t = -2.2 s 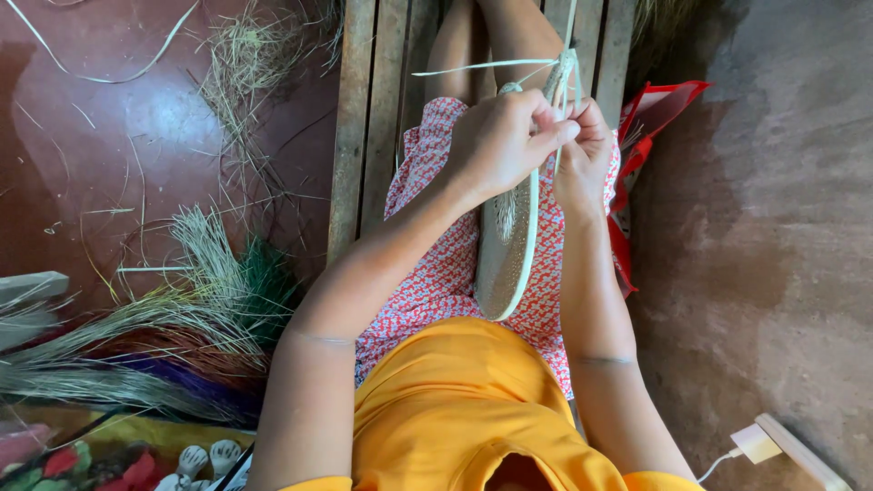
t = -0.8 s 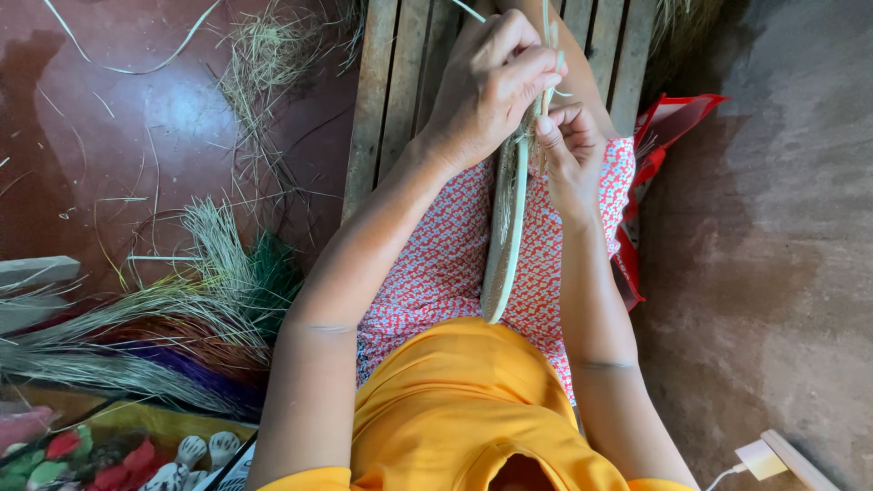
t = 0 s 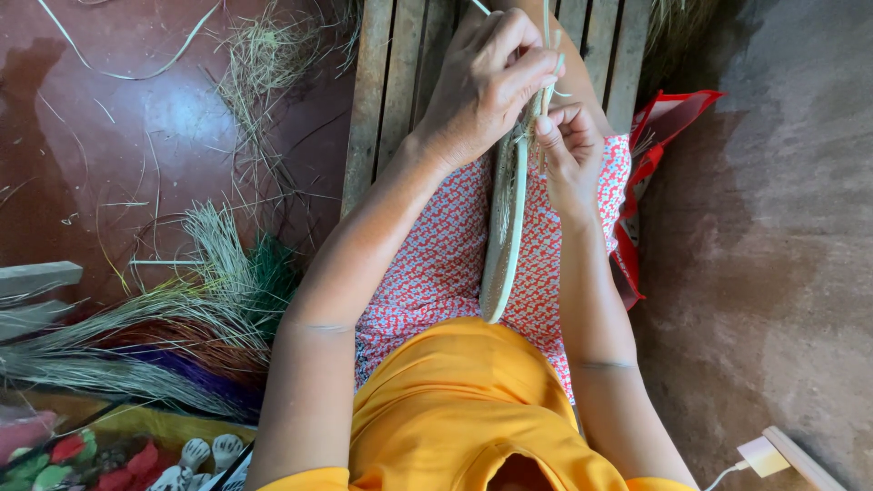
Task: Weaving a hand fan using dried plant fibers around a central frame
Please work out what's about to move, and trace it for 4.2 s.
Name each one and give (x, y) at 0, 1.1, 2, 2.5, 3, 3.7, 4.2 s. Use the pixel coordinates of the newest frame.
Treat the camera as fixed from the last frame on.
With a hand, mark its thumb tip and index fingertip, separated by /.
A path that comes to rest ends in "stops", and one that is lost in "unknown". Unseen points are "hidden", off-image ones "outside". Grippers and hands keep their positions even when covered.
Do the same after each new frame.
long pale fiber strip: (548, 55) (545, 60) (549, 66) (558, 69) (549, 77) (483, 100) (494, 100)
left hand: (557, 65)/(544, 72) (555, 75)/(538, 81) (561, 81)/(547, 84) (560, 92)/(547, 89) (558, 99)/(546, 102) (563, 146)/(543, 140) (565, 83)/(557, 83)
right hand: (539, 119)/(547, 128) (549, 131)/(555, 141) (551, 130)/(555, 138) (556, 134)/(561, 142) (559, 135)/(561, 146) (559, 140)/(562, 152) (568, 136)/(571, 144)

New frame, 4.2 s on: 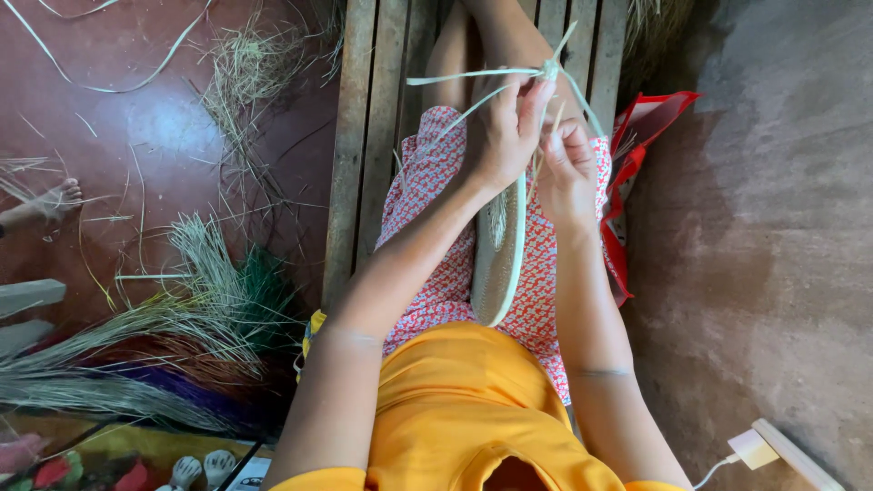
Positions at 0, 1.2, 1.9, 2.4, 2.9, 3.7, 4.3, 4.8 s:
woven straw hand fan: (501, 229) (520, 247) stops
long pale fiber strip: (477, 105) (423, 187) (433, 211) (430, 211) (429, 213) (439, 219) (413, 80) (569, 177)
left hand: (545, 86)/(538, 86) (613, 92)/(600, 97) (608, 67)/(597, 82) (606, 67)/(593, 81) (604, 68)/(591, 83) (609, 79)/(590, 93) (586, 103)/(630, 62) (562, 219)/(556, 219)
right hand: (551, 138)/(554, 147) (575, 168)/(568, 179) (573, 167)/(573, 190) (570, 167)/(571, 186) (571, 165)/(573, 189) (585, 148)/(585, 173) (576, 139)/(576, 168) (576, 133)/(577, 163)

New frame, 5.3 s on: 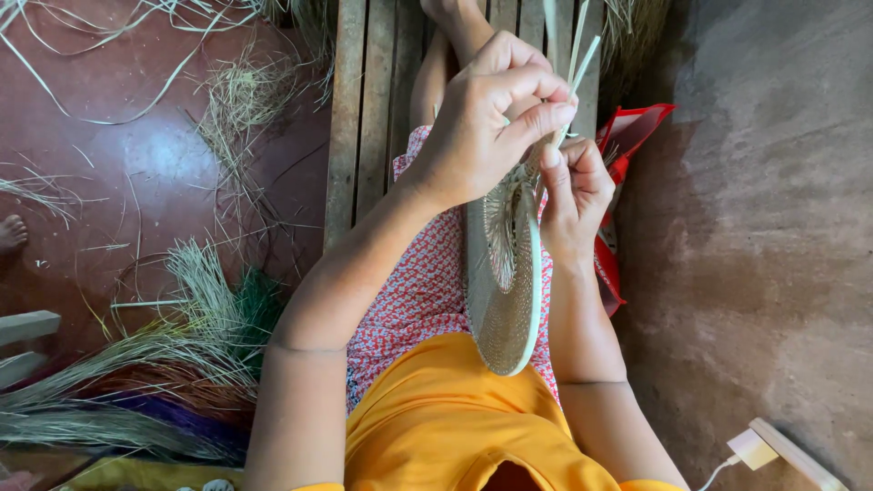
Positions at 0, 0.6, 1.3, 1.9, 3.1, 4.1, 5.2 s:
long pale fiber strip: (576, 85) (574, 84) (578, 92) (545, 113) (548, 147) (519, 113) (559, 102)
left hand: (566, 105)/(567, 104) (568, 101)/(564, 102) (563, 101)/(564, 107) (558, 113)/(555, 119) (538, 218)/(520, 196) (565, 113)/(557, 111) (568, 103)/(556, 113)
right hand: (551, 151)/(557, 179) (549, 155)/(554, 183) (557, 177)/(555, 198) (565, 177)/(555, 191) (568, 180)/(566, 198) (535, 185)/(538, 201) (541, 167)/(541, 186)

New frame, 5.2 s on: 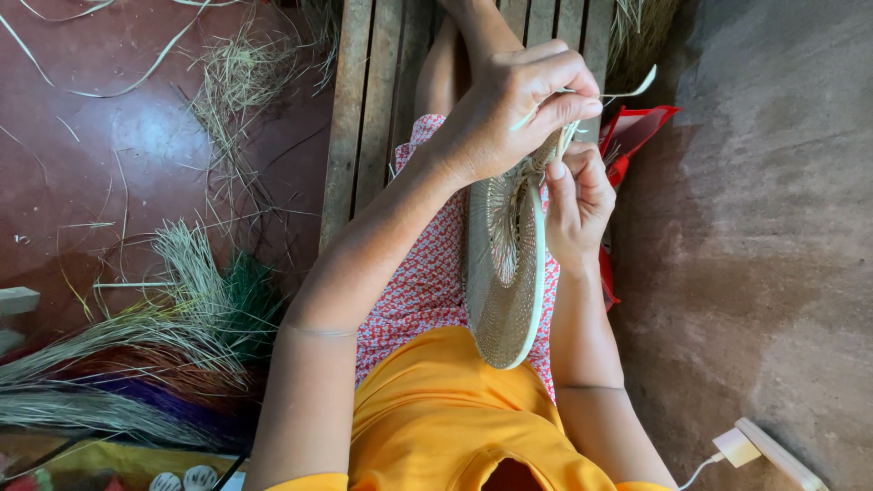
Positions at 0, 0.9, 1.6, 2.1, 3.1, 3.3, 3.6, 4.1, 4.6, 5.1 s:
long pale fiber strip: (587, 95) (540, 236) (560, 154) (459, 81) (480, 55) (472, 77) (488, 97) (475, 120) (475, 126) (477, 98)
left hand: (595, 97)/(582, 106) (545, 369)/(516, 362) (566, 195)/(555, 190) (554, 109)/(549, 113) (556, 144)/(544, 117) (557, 143)/(558, 125) (553, 148)/(547, 142) (526, 221)/(510, 218) (520, 219)/(509, 216) (537, 146)/(537, 112)
right hand: (558, 162)/(556, 182) (554, 146)/(557, 168) (551, 154)/(553, 170) (546, 157)/(553, 175) (564, 161)/(565, 176) (562, 159)/(566, 167) (571, 140)/(575, 140) (571, 138)/(571, 122) (537, 151)/(586, 151) (521, 166)/(528, 181)

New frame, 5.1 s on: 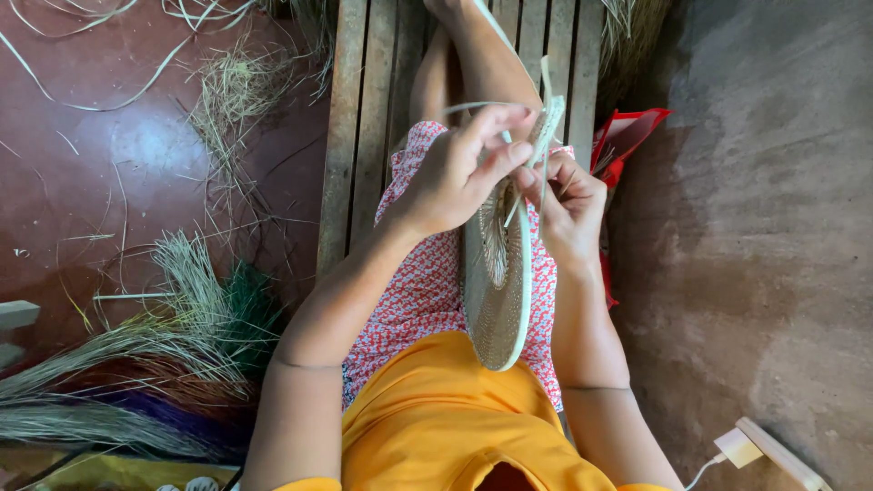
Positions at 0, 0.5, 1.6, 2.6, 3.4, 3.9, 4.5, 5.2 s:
woven straw hand fan: (498, 254) (496, 254) (488, 251) (475, 215) (471, 213) (457, 214) (450, 221) (445, 217)
long pale fiber strip: (471, 105) (468, 116) (416, 127) (412, 108) (414, 111) (444, 83) (447, 77) (379, 108)
left hand: (530, 150)/(529, 117) (539, 135)/(532, 142) (521, 134)/(508, 129) (499, 109)/(490, 110) (498, 107)/(484, 106) (448, 103)/(430, 58) (449, 89)/(435, 88) (342, 129)/(334, 135)
right hand: (516, 170)/(523, 185) (521, 221)/(531, 232) (509, 164)/(519, 165) (575, 208)/(577, 205) (574, 118)/(581, 111) (469, 87)/(476, 62) (462, 90)/(464, 61) (450, 75)/(461, 70)

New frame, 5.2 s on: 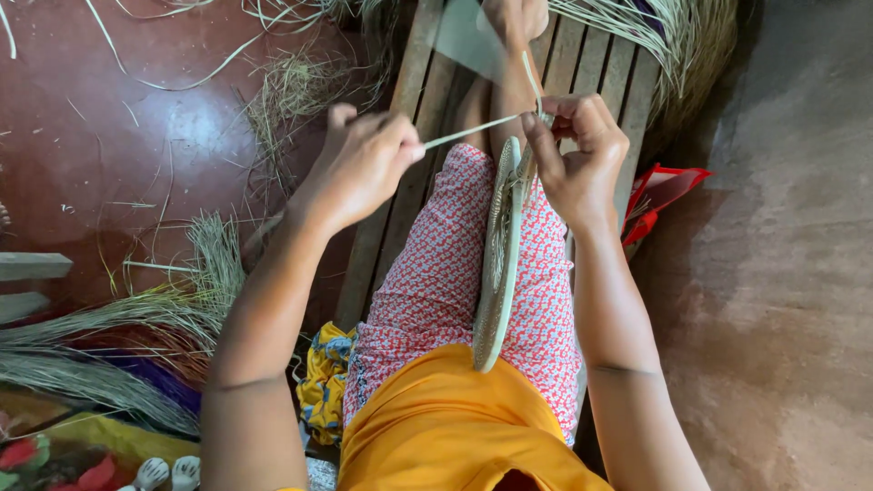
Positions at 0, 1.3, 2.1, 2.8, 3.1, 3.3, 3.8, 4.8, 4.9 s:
long pale fiber strip: (457, 135) (614, 111) (573, 172) (575, 147) (569, 148) (565, 149) (561, 165) (558, 161) (560, 158)
left hand: (419, 149)/(410, 153) (540, 111)/(534, 116) (527, 118)/(532, 104) (534, 119)/(535, 111) (547, 116)/(541, 111) (552, 123)/(541, 124) (545, 136)/(553, 125) (549, 134)/(553, 128) (552, 132)/(551, 128)
right hand: (532, 116)/(542, 113) (675, 111)/(674, 113) (555, 102)/(559, 89) (510, 60)/(534, 72) (537, 113)/(562, 58) (521, 172)/(523, 162) (526, 168)/(530, 163) (527, 171)/(524, 160) (527, 169)/(527, 154)

